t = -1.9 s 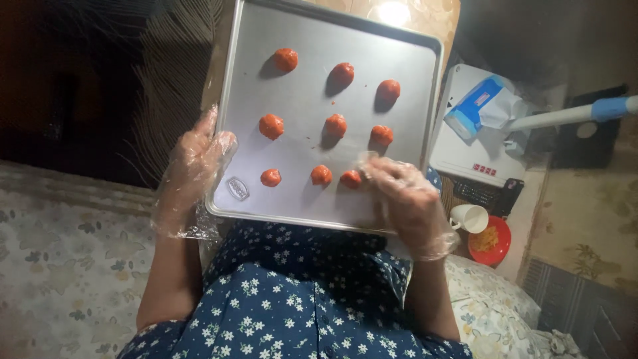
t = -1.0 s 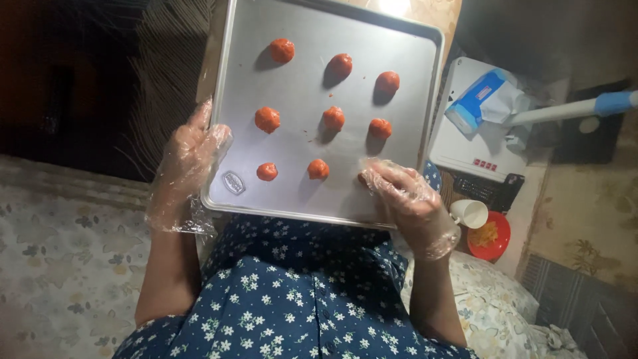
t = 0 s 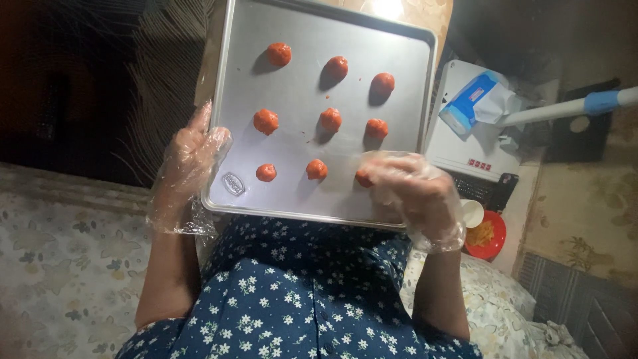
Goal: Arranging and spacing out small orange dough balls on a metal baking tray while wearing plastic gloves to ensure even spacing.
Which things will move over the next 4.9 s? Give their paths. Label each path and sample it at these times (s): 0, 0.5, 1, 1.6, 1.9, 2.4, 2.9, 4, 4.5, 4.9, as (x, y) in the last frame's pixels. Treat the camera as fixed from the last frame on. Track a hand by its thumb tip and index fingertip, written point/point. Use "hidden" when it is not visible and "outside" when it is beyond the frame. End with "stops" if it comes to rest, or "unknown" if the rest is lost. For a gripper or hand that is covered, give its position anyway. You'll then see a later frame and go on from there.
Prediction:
left hand: (222, 137)/(219, 114) (226, 136)/(222, 112) (226, 134)/(218, 109) (230, 134)/(221, 107) (223, 133)/(216, 106) (224, 136)/(222, 109) (224, 135)/(223, 107) stops
right hand: (375, 184)/(369, 177) (351, 179)/(352, 178) (375, 187)/(367, 160) (353, 170)/(361, 172) (352, 186)/(352, 169) (363, 177)/(364, 175) (388, 181)/(379, 164) (357, 183)/(352, 173) (376, 166)/(370, 155) (357, 178)/(350, 174)

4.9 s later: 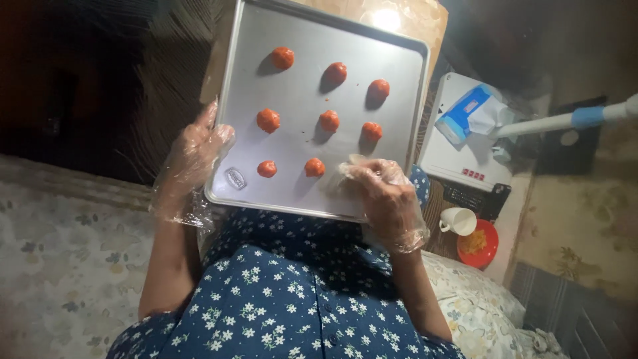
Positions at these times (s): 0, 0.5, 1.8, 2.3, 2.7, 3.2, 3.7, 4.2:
right hand: (353, 178)/(346, 173) (369, 190)/(368, 174) (302, 171)/(300, 163) (318, 166)/(312, 160) (310, 176)/(301, 169) (320, 170)/(308, 172) (318, 163)/(310, 163) (327, 157)/(322, 162)

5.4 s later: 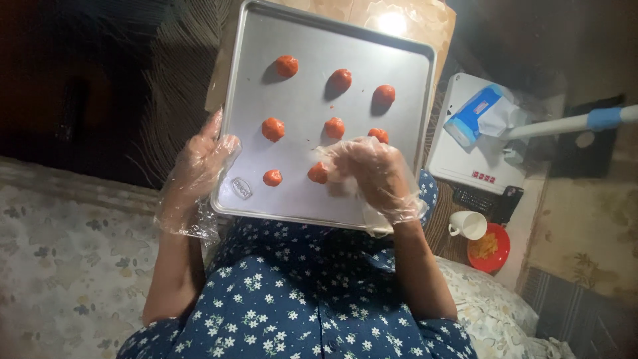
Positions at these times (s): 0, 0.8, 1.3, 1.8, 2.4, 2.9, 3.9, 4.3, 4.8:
right hand: (333, 161)/(331, 165) (283, 185)/(258, 176) (292, 170)/(276, 158) (284, 140)/(276, 130) (301, 119)/(299, 109) (283, 113)/(270, 122) (324, 130)/(327, 129) (305, 188)/(296, 179) (331, 181)/(319, 182)

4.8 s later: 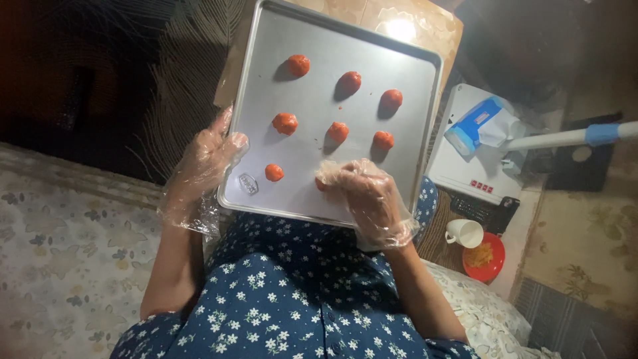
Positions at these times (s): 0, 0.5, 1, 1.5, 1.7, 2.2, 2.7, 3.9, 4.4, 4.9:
left hand: (243, 141)/(245, 121) (248, 140)/(247, 116) (252, 138)/(246, 111) (245, 140)/(244, 117) (249, 139)/(252, 113) (238, 142)/(239, 115) (245, 139)/(246, 111) (260, 136)/(252, 106) (252, 138)/(249, 107) (248, 137)/(245, 107)
right hand: (337, 179)/(325, 180) (338, 129)/(332, 124) (357, 112)/(347, 119) (376, 129)/(379, 110) (373, 143)/(373, 127) (379, 139)/(371, 129) (380, 136)/(380, 127) (377, 145)/(366, 140) (382, 135)/(383, 138) (363, 143)/(365, 131)

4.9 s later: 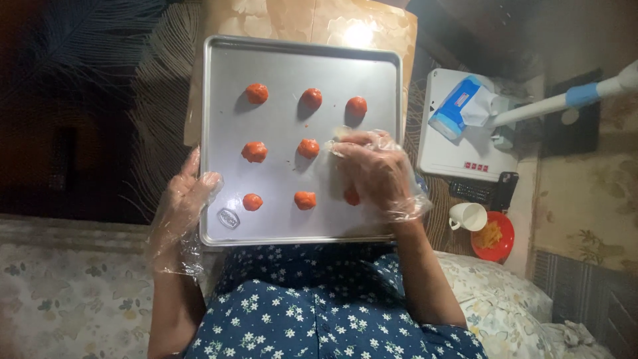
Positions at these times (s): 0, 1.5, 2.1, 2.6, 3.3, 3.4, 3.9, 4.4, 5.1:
right hand: (336, 159)/(335, 147) (371, 162)/(363, 130) (360, 120)/(362, 102) (351, 106)/(356, 92) (350, 92)/(355, 91) (352, 93)/(357, 91) (369, 111)/(377, 112) (353, 198)/(346, 182) (327, 200)/(307, 192)

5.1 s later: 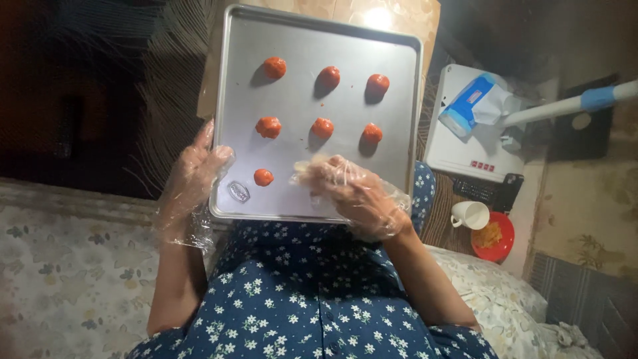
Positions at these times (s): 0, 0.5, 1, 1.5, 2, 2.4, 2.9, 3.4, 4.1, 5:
right hand: (337, 178)/(318, 169) (313, 191)/(310, 186) (319, 149)/(304, 129) (328, 90)/(310, 71) (285, 60)/(267, 57) (250, 58)/(258, 75) (279, 133)/(249, 117) (292, 136)/(275, 128) (362, 139)/(361, 122) (366, 120)/(367, 120)

